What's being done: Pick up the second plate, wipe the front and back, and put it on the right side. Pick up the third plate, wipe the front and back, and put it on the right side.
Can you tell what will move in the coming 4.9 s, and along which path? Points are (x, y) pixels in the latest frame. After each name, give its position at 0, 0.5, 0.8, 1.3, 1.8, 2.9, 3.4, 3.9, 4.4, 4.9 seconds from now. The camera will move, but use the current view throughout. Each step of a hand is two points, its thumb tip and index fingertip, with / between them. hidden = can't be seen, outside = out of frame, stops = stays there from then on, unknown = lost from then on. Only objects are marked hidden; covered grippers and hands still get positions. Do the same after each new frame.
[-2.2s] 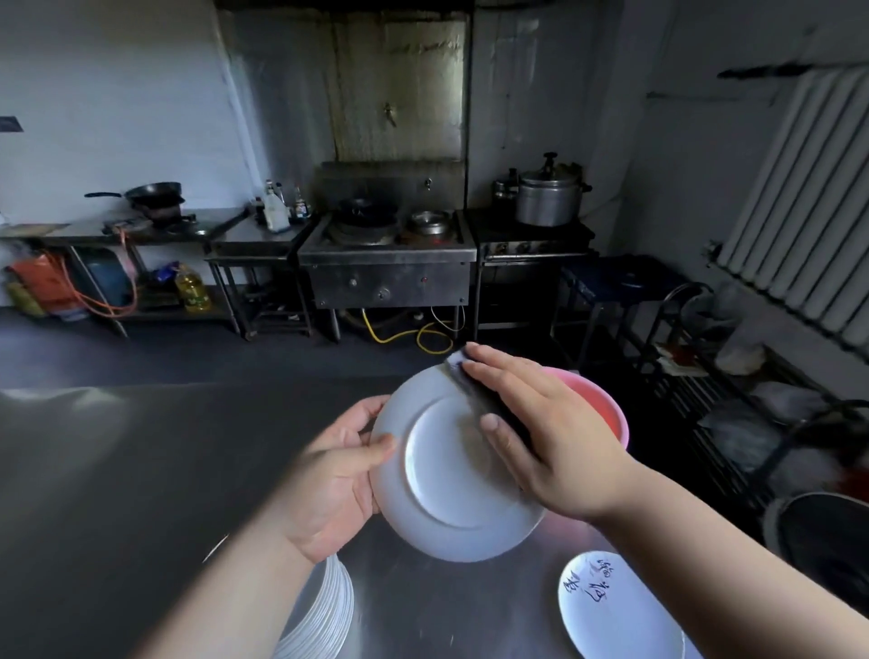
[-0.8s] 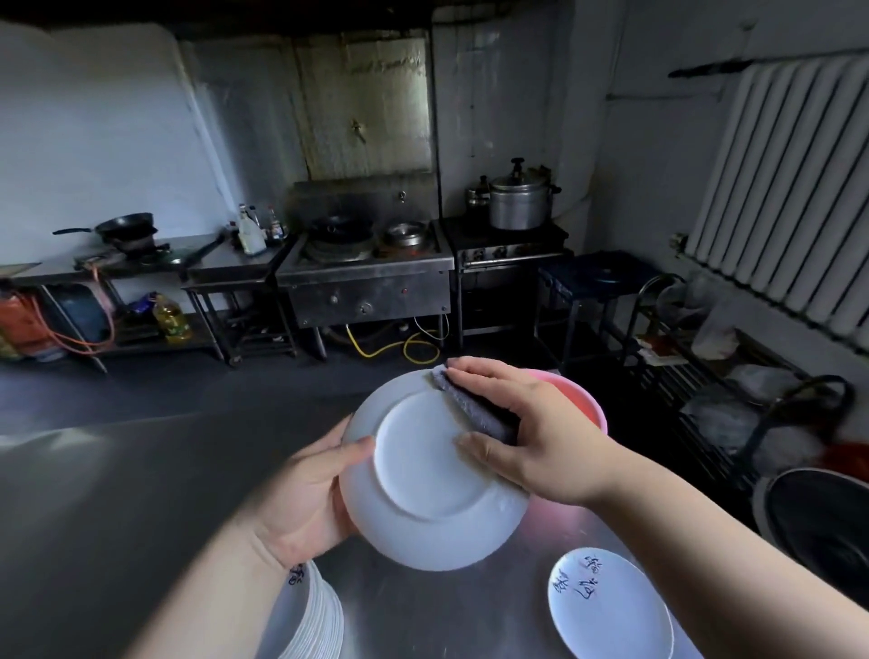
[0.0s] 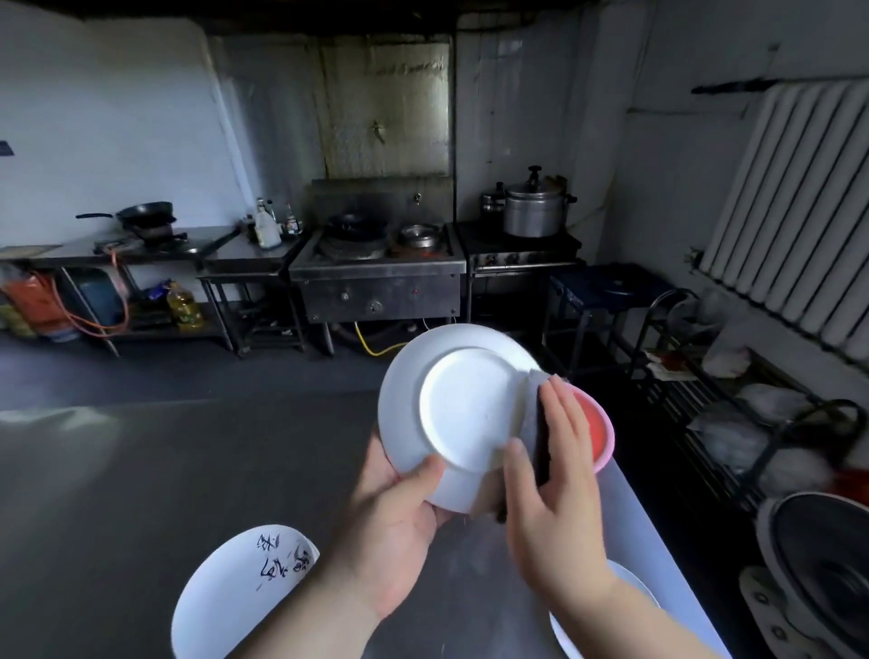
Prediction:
white plate with calligraphy: (463, 417) (456, 431) (455, 408) (510, 449) (601, 575) (610, 619) (605, 610) stops
white plate with calligraphy: (247, 603) (247, 603) (247, 603) (247, 603) (247, 603) (247, 603) (247, 603) (247, 603) (248, 594) (270, 580)
gray cleaning cloth: (534, 428) (513, 463) (516, 401) (583, 432) (697, 622) hidden hidden (428, 531) (315, 562) (337, 555)
left hand: (449, 455)/(433, 394) (418, 457)/(421, 407) (440, 445)/(422, 397) (480, 478)/(471, 425) (555, 562)/(561, 535) (564, 615)/(550, 588) (563, 608)/(538, 563) (324, 545)/(318, 527) (180, 623)/(180, 617) (200, 610)/(203, 601)
right hand: (511, 447)/(537, 383) (475, 499)/(528, 427) (491, 428)/(527, 370) (568, 419)/(561, 398) (663, 543)/(694, 641) (674, 622)/(650, 581) (643, 584)/(660, 582) (407, 534)/(436, 530) (308, 568)/(327, 566) (334, 571)/(323, 550)

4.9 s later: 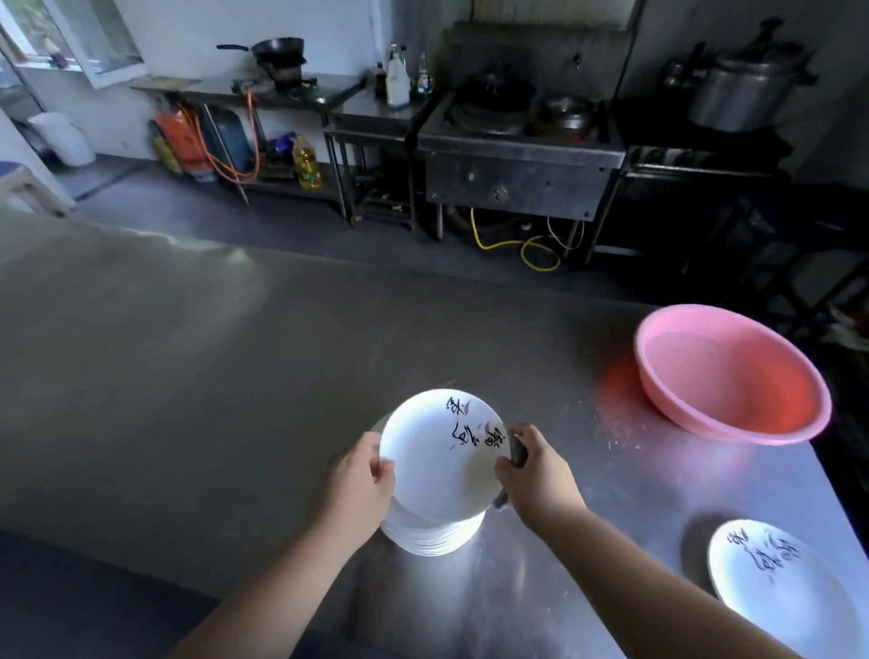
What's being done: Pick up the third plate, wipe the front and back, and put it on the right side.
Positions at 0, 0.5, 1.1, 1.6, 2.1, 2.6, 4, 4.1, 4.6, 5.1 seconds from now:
white plate with calligraphy: (444, 455) (579, 491) (598, 566) (600, 569) (600, 569) (600, 569) (595, 562) (593, 556) stops
gray cleaning cloth: (516, 454) (662, 509) (670, 592) (588, 551) (589, 569) (625, 543) (645, 558) (640, 534) stops
left hand: (382, 463)/(383, 455) (529, 510)/(524, 466) (556, 578)/(544, 531) (561, 596)/(542, 531) (559, 599)/(539, 532) (557, 598)/(538, 533) (559, 602)/(535, 553) (557, 598)/(537, 570) (567, 596)/(537, 584) (556, 593)/(551, 573)
right hand: (512, 467)/(501, 444) (654, 519)/(643, 485) (664, 597)/(665, 581) (589, 594)/(592, 537) (580, 616)/(601, 555) (597, 608)/(610, 547) (626, 600)/(631, 551) (629, 578)/(628, 529) (619, 573)/(626, 527) (631, 578)/(632, 529)

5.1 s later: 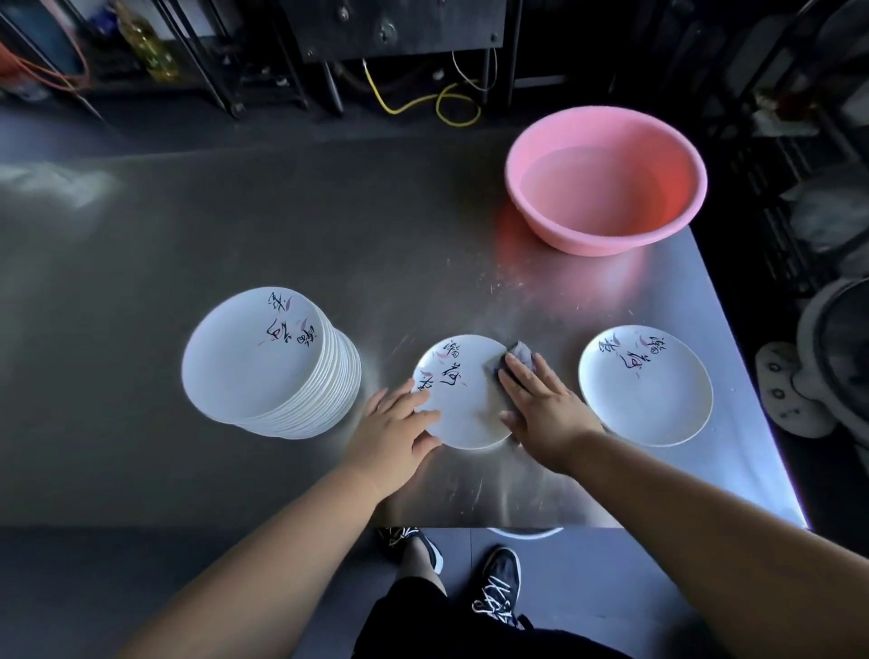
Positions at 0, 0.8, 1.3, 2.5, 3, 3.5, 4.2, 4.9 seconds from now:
white plate with calligraphy: (468, 391) (471, 408) (470, 401) (462, 366) (441, 268) (473, 212) (484, 160) (422, 161)
gray cleaning cloth: (515, 363) (512, 387) (524, 381) (508, 397) (539, 289) (420, 172) (512, 112) (497, 116)
left hand: (434, 438)/(433, 422) (472, 458)/(456, 419) (460, 456)/(457, 425) (437, 353)/(416, 374) (399, 278)/(376, 222) (420, 252)/(433, 175) (423, 186)/(423, 97) (352, 175)/(367, 92)
right hand: (501, 407)/(506, 362) (505, 437)/(504, 387) (499, 427)/(507, 387) (519, 356)/(522, 380) (528, 291)/(519, 266) (402, 262)/(432, 163) (461, 189)/(537, 44) (511, 173)/(516, 66)

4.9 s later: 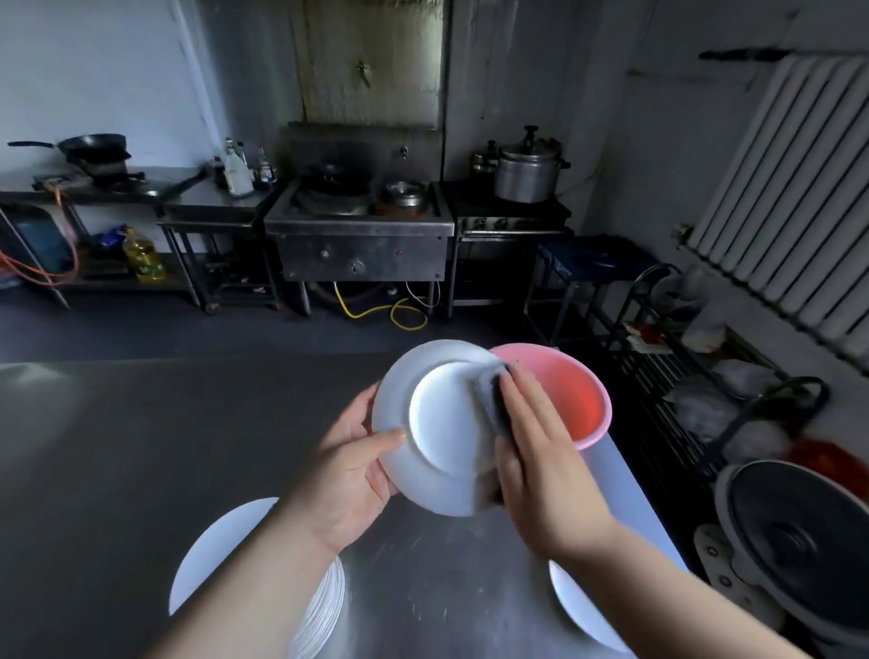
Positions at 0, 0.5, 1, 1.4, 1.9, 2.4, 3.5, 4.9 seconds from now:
white plate with calligraphy: (449, 428) (408, 430) (409, 422) (397, 414) (426, 401) (421, 392) (473, 385) (632, 556)
gray cleaning cloth: (492, 402) (463, 405) (485, 380) (456, 415) (488, 395) (474, 396) (515, 379) (705, 569)
left hand: (407, 437)/(411, 382) (358, 439)/(367, 381) (364, 408)/(379, 373) (346, 403)/(358, 378) (400, 432)/(404, 383) (377, 401)/(390, 367) (460, 411)/(464, 377) (587, 534)/(588, 541)
right hand: (503, 436)/(499, 376) (447, 422)/(463, 366) (474, 381)/(461, 348) (421, 454)/(462, 384) (479, 398)/(489, 362) (437, 444)/(477, 377) (507, 393)/(518, 368) (682, 541)/(673, 527)

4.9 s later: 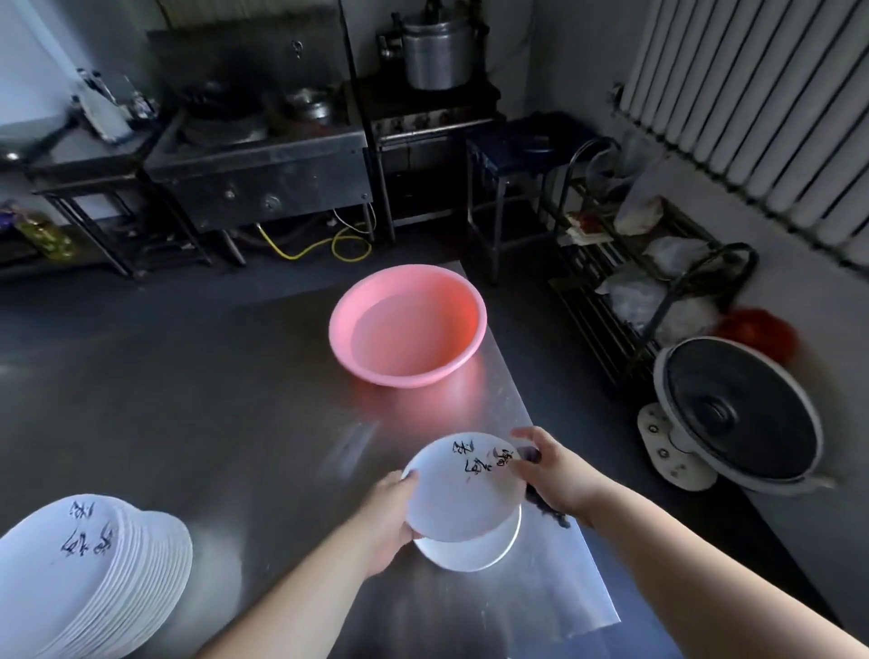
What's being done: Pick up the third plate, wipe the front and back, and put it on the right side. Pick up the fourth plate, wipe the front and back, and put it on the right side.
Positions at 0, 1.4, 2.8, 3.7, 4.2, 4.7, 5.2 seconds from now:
white plate with calligraphy: (463, 486) (458, 504) stops
white plate with calligraphy: (41, 573) (41, 573) (111, 537) (298, 567) stops
gray cleaning cloth: (539, 486) (386, 461) (184, 512) (355, 552) (281, 540) (262, 578) (277, 590)
left hand: (419, 472)/(427, 475) (280, 485)/(275, 465) (27, 591)/(19, 545) (243, 609)/(245, 565) (251, 617)/(238, 562) stops
right hand: (517, 462)/(514, 448) (362, 474)/(382, 454) (173, 527)/(163, 501) (349, 566)/(348, 546) (274, 590)/(276, 539) outside/(255, 599) outside/(269, 611)

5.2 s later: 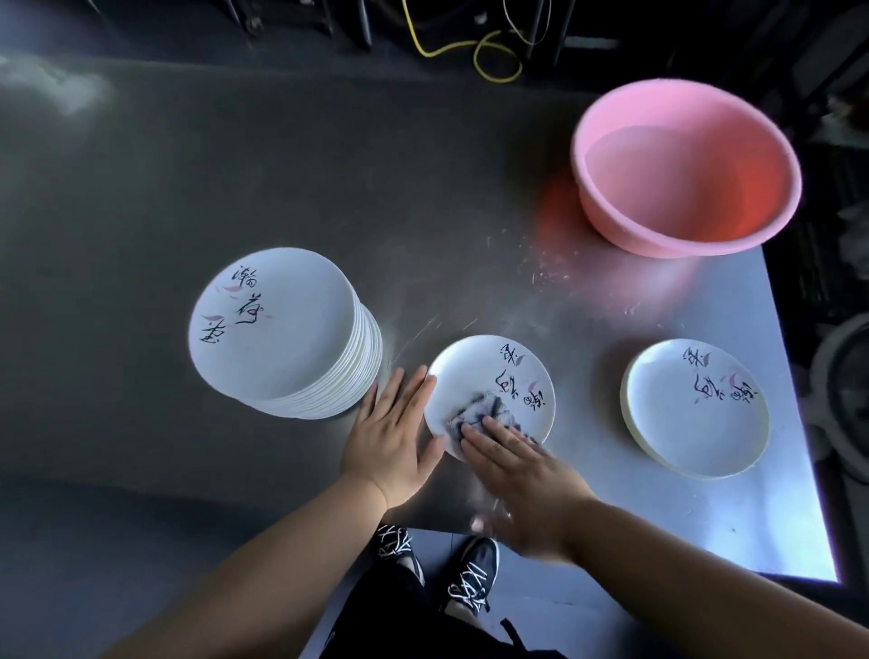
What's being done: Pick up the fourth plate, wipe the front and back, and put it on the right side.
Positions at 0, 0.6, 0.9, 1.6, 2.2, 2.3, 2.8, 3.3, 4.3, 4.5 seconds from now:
white plate with calligraphy: (489, 399) (489, 399) (489, 399) (484, 399) (479, 394) (475, 389) (474, 386) (479, 397) (490, 399) (498, 401)
gray cleaning cloth: (482, 420) (499, 396) (514, 415) (539, 388) (540, 375) (533, 362) (536, 361) (536, 368) (552, 389) (544, 429)
left hand: (437, 432)/(426, 378) (435, 432)/(422, 377) (437, 433)/(422, 378) (437, 435)/(424, 379) (439, 440)/(429, 424) (438, 436)/(429, 425) (441, 437)/(429, 427) (445, 449)/(454, 424) (458, 460)/(473, 434) (478, 466)/(484, 438)
right hand: (465, 510)/(462, 433) (484, 473)/(485, 412) (485, 501)/(499, 439) (511, 451)/(523, 391) (510, 426)/(526, 375) (510, 411)/(524, 359) (503, 415)/(523, 359) (504, 420)/(524, 366) (512, 433)/(536, 389) (487, 464)/(524, 421)

